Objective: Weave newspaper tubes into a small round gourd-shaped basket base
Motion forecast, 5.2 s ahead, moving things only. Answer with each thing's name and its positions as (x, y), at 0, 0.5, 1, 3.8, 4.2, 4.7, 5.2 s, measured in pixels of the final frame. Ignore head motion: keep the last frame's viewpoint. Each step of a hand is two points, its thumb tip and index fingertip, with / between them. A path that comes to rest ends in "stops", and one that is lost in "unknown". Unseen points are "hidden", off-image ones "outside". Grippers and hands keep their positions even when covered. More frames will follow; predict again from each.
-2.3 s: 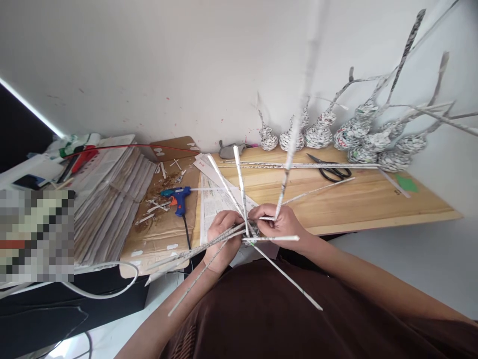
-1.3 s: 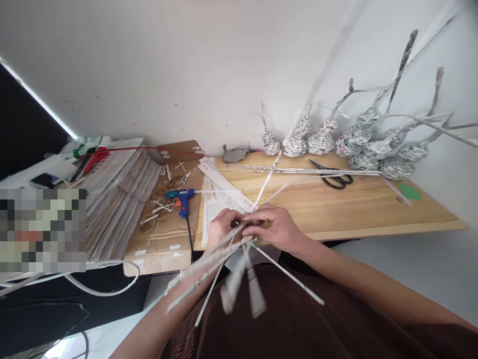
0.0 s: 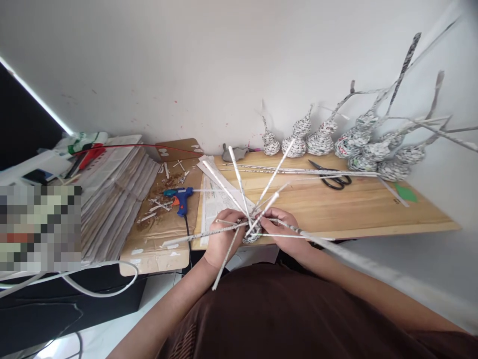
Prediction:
partly woven newspaper basket with long spokes: (252, 229) (252, 229) (252, 231) (237, 230) (237, 230) (243, 228) (246, 229)
left hand: (243, 221)/(247, 221) (243, 220)/(247, 221) (241, 219)/(246, 222) (240, 221)/(238, 220) (237, 222)/(241, 218) (241, 220)/(240, 218) (243, 221)/(243, 220)
right hand: (256, 216)/(256, 219) (257, 217)/(252, 216) (258, 218)/(249, 217) (235, 233)/(222, 225) (239, 228)/(236, 230) (252, 216)/(252, 213) (258, 220)/(252, 223)

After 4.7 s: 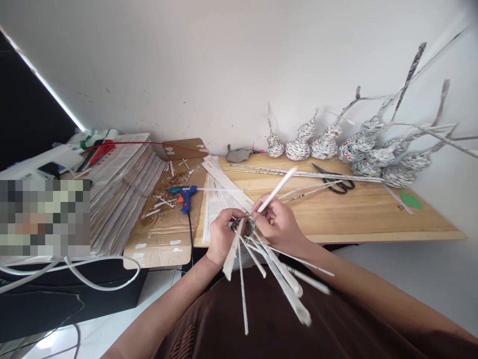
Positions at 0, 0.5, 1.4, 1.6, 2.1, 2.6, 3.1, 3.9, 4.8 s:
left hand: (243, 220)/(243, 217) (245, 220)/(246, 219) (245, 218)/(249, 218) (242, 218)/(246, 216) (242, 220)/(246, 215) (243, 220)/(249, 218) (242, 224)/(249, 221) (242, 236)/(246, 220) (246, 227)/(250, 218)
right hand: (254, 216)/(255, 213) (260, 220)/(255, 223) (253, 218)/(251, 218) (256, 218)/(256, 219) (263, 210)/(264, 207) (261, 219)/(263, 219) (255, 222)/(253, 221) (255, 225)/(250, 222) (256, 220)/(252, 218)

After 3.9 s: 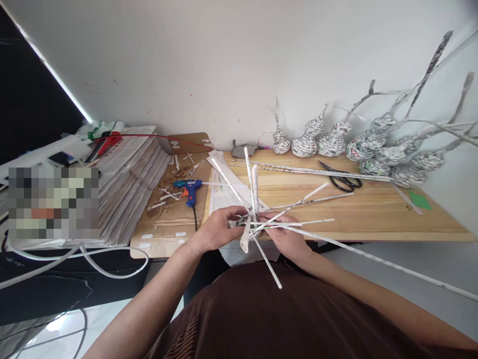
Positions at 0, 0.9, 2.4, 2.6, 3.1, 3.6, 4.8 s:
left hand: (247, 230)/(251, 215) (251, 222)/(255, 213) (252, 219)/(253, 212) (250, 217)/(253, 216) (246, 216)/(249, 215) (244, 215)/(248, 216) (243, 212)/(247, 207)
right hand: (261, 220)/(255, 217) (262, 214)/(257, 213) (257, 216)/(255, 216) (257, 216)/(258, 216) (257, 215)/(258, 216) (262, 212)/(261, 222) (244, 213)/(246, 214)

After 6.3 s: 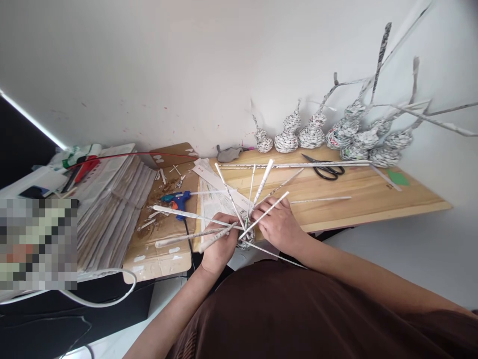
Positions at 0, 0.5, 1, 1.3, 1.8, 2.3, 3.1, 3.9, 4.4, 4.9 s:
right hand: (256, 217)/(254, 219) (251, 216)/(247, 216) (244, 203)/(249, 210) (251, 211)/(257, 213) (244, 217)/(241, 213) (242, 217)/(242, 207) (249, 220)/(252, 214) (248, 215)/(250, 203) (255, 225)/(252, 222) (255, 228)/(259, 228)

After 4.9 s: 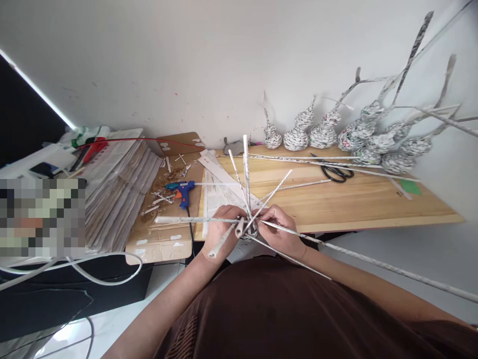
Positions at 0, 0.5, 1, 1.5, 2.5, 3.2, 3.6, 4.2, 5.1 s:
left hand: (243, 218)/(245, 221) (241, 217)/(246, 217) (246, 220)/(247, 222) (246, 222)/(249, 227) (246, 221)/(252, 221) (245, 222)/(254, 223) (246, 223)/(251, 224) (247, 217)/(255, 217) (245, 218)/(246, 219)
right hand: (258, 223)/(262, 223) (258, 224)/(255, 219) (260, 224)/(254, 221) (253, 213)/(251, 214) (263, 211)/(258, 215) (262, 215)/(255, 212) (263, 218)/(256, 214) (265, 214)/(259, 217) (257, 219)/(257, 224)

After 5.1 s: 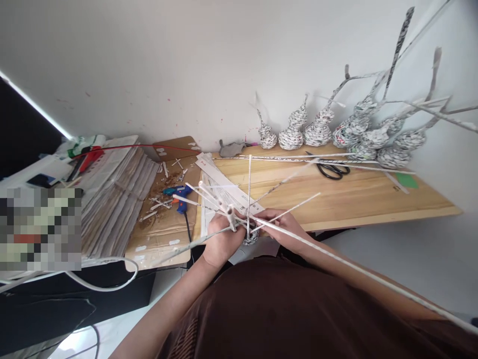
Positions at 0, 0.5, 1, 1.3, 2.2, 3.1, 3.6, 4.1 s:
left hand: (241, 220)/(242, 220) (243, 222)/(242, 224) (243, 223)/(245, 221) (242, 219)/(246, 217) (241, 220)/(246, 221) (246, 222)/(253, 223) (242, 221)/(244, 227) unknown
right hand: (253, 221)/(254, 225) (253, 228)/(247, 234) (243, 228)/(239, 227) (249, 220)/(248, 219) (266, 208)/(265, 207) (248, 213)/(247, 221) (249, 220)/(246, 225) (254, 219)/(245, 216)

